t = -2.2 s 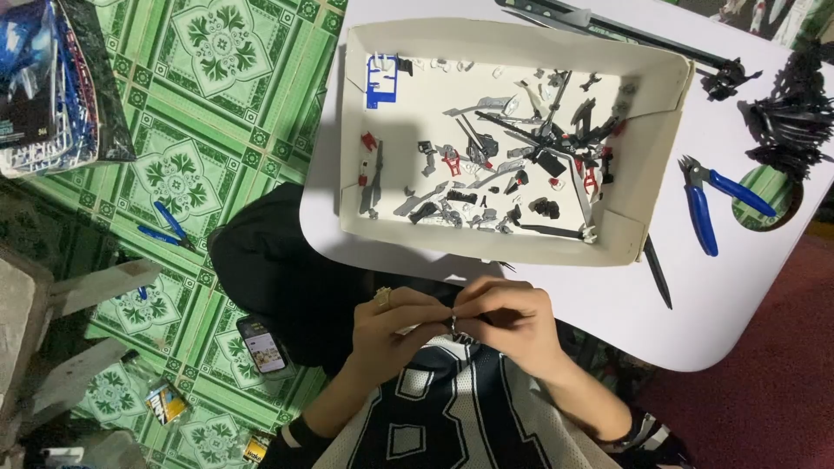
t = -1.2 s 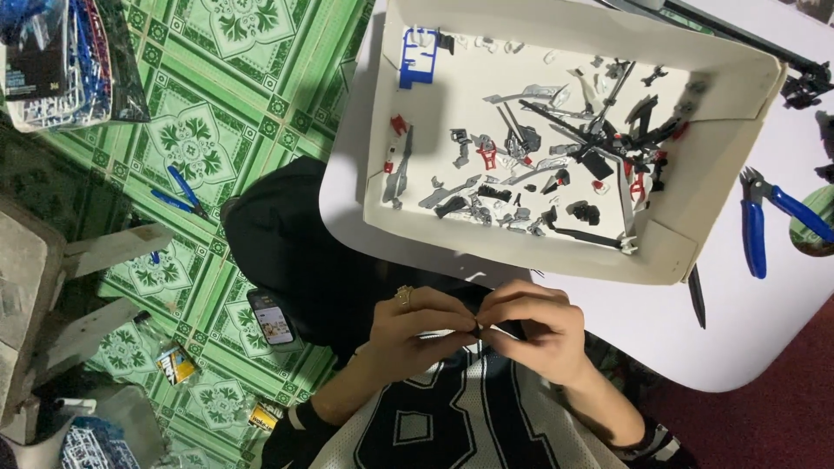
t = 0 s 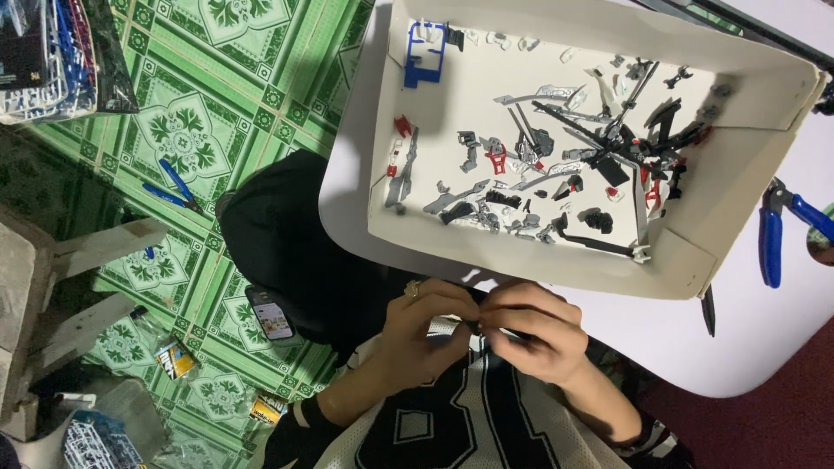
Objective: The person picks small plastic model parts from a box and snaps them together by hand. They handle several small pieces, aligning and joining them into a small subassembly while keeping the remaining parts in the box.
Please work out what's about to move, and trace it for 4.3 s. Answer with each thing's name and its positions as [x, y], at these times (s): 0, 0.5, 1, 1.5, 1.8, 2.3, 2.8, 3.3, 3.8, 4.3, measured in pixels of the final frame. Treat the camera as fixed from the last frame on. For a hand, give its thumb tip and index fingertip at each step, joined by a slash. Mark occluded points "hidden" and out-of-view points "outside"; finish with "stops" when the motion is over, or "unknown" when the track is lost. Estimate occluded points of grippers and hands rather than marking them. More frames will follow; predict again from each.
spiky black and white model subassembly: [480, 336] [518, 281] stops
small black model part: [469, 324] [455, 339] [424, 347] [424, 342] [438, 339] [478, 376] [480, 375] [409, 330] hidden hidden
tiny white model part: hidden hidden hidden [516, 219] [520, 272] [494, 381] [492, 383] hidden hidden hidden
left hand: [469, 320]/[478, 315] [457, 340]/[455, 333] [426, 349]/[428, 342] [422, 347]/[426, 335] [440, 347]/[445, 329] [481, 377]/[485, 367] [484, 369]/[485, 373] [449, 327]/[454, 318] [444, 295]/[449, 305] [478, 299]/[491, 288]
right hand: [483, 317]/[483, 318] [569, 262]/[549, 261] [544, 188]/[538, 179] [519, 218]/[511, 223] [531, 279]/[524, 274] [511, 390]/[502, 392] [516, 388]/[499, 387] [565, 357]/[554, 333] [521, 361]/[522, 352] [505, 335]/[506, 328]

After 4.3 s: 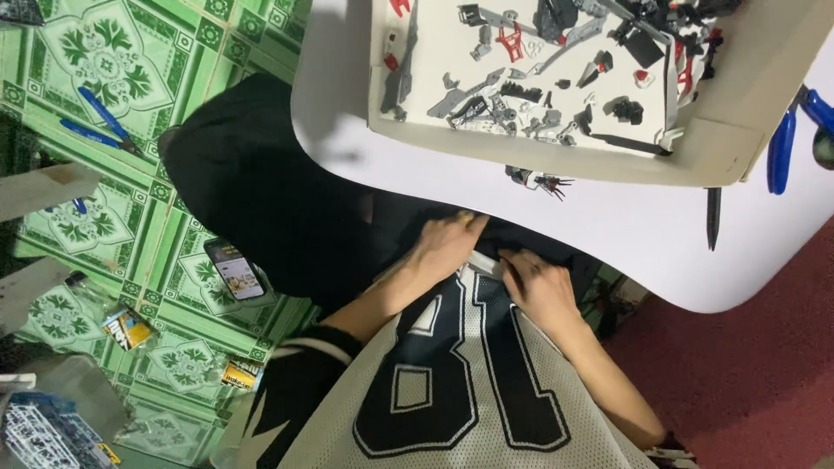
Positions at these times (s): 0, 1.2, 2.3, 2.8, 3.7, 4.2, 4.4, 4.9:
small black model part: hidden hidden [442, 230] [439, 208] [427, 193] [417, 209] [418, 213] [408, 218]
left hand: [472, 233]/[483, 222] [529, 110]/[520, 132] [452, 247]/[457, 212] [445, 221]/[445, 195] [448, 207]/[443, 181] [437, 218]/[432, 196] [429, 225]/[429, 199] [426, 230]/[420, 204]
right hand: [503, 267]/[503, 261] [540, 294]/[517, 281] [710, 143]/[689, 115] [571, 152]/[520, 136] [558, 130]/[541, 101] [533, 185]/[518, 127] [592, 168]/[555, 103] [618, 117]/[596, 79]

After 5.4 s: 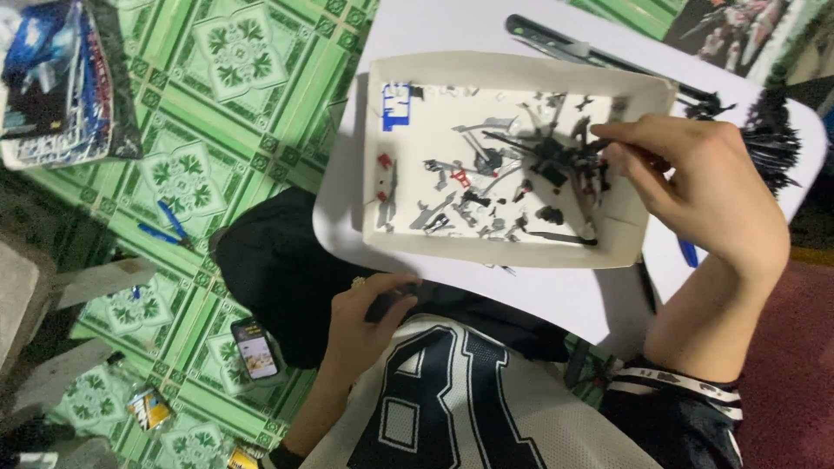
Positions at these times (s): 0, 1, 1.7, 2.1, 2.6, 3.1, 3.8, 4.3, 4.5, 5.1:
tiny white model part: hidden hidden hidden [636, 144] [637, 139] [649, 128] [655, 132] [640, 133] [635, 134] hidden
left hand: [414, 300]/[413, 282] [440, 275]/[443, 260] [438, 273]/[440, 259] [435, 277]/[437, 256] [435, 274]/[436, 261] [436, 273]/[435, 260] [433, 273]/[431, 264] [438, 275]/[431, 257] stops
right hand: [615, 153]/[601, 133] [574, 165]/[552, 143] [554, 182]/[535, 169] [629, 156]/[632, 148] [634, 143]/[633, 149] [673, 128]/[643, 121] [662, 142]/[652, 124] [662, 120]/[641, 121] [626, 135]/[617, 134] [550, 186]/[541, 183]

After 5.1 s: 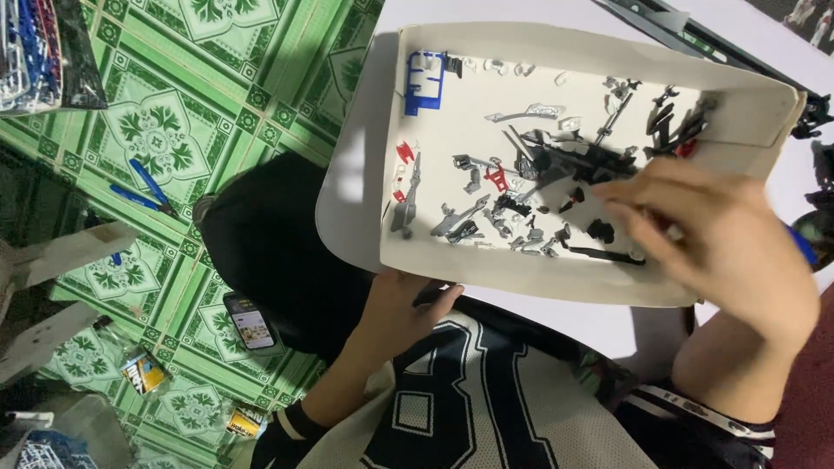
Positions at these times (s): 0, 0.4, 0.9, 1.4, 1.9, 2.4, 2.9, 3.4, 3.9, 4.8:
left hand: [460, 291]/[450, 270] [461, 291]/[447, 281] [460, 290]/[451, 269] [460, 289]/[450, 277] [460, 290]/[448, 279] [461, 290]/[453, 271] [460, 292]/[449, 274] [458, 289]/[451, 273] [457, 286]/[449, 268] [581, 257]/[565, 258]
right hand: [617, 213]/[603, 204] [573, 238]/[520, 211] [590, 234]/[585, 219] [598, 237]/[559, 215] [550, 254]/[531, 226] [527, 264]/[518, 251] [558, 248]/[535, 220] [634, 260]/[625, 241] [786, 246]/[738, 212] outside

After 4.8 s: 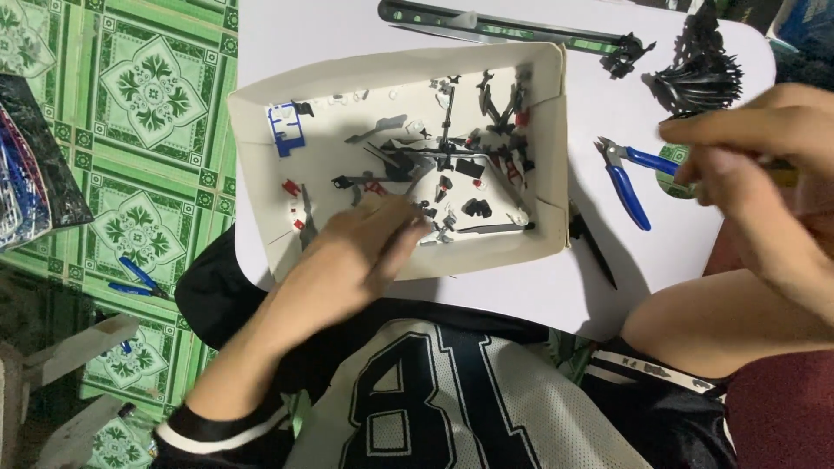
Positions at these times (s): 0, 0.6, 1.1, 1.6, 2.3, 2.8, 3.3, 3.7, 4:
small black model part: hidden hidden hidden hidden hidden hidden hidden [409, 245] [378, 252]
tiny white model part: hidden hidden hidden [793, 141] [768, 143] [711, 157] [576, 204] [484, 237] [404, 265]
small gray model part: hidden hidden hidden hidden hidden hidden hidden [435, 241] [401, 248]
left hand: [419, 229]/[417, 235] [458, 189]/[470, 193] [419, 204]/[442, 181] [371, 191]/[411, 172] [445, 99]/[438, 131] [524, 92]/[510, 102] [489, 129]/[505, 106] [436, 255]/[451, 240] [392, 263]/[414, 226]
right hand: [716, 141]/[666, 131] [776, 163]/[710, 147] [792, 170]/[740, 129] [787, 158]/[756, 95] [753, 154]/[736, 98] [709, 154]/[691, 183] [705, 160]/[692, 148] [477, 252]/[466, 222] [413, 280]/[413, 260]

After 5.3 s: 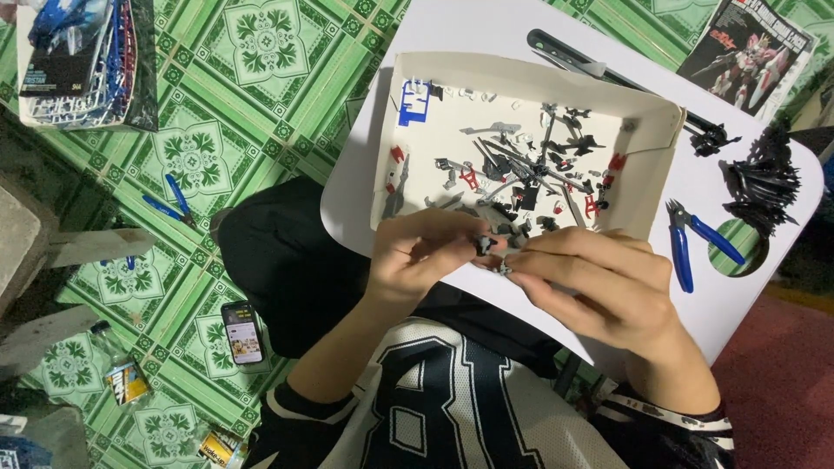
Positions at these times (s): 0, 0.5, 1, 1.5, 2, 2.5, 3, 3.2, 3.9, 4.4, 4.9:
small black model part: [482, 245] [495, 249] [495, 255] [487, 249] [491, 248] [495, 262] [490, 262] [483, 263] [488, 269] [489, 259] [486, 260]
small gray model part: [487, 241] [504, 244] [506, 249] [501, 242] [502, 242] [507, 253] [500, 258] [497, 260] [501, 268] [503, 259] [500, 256]
left hand: [476, 246]/[484, 229] [499, 271]/[491, 235] [515, 265]/[494, 235] [510, 253]/[432, 284] [503, 276]/[490, 231] [521, 287]/[497, 241] [509, 269]/[481, 239] [496, 278]/[475, 247] [493, 287]/[484, 251] [493, 277]/[488, 238] [491, 274]/[492, 239]
right hand: [515, 277]/[517, 264] [519, 267]/[520, 259] [515, 253]/[513, 254] [510, 255]/[507, 247] [509, 254]/[505, 249] [511, 258]/[509, 256] [511, 274]/[514, 259] [514, 279]/[516, 265] [514, 285]/[515, 268] [509, 267]/[511, 260] [507, 262]/[508, 257]

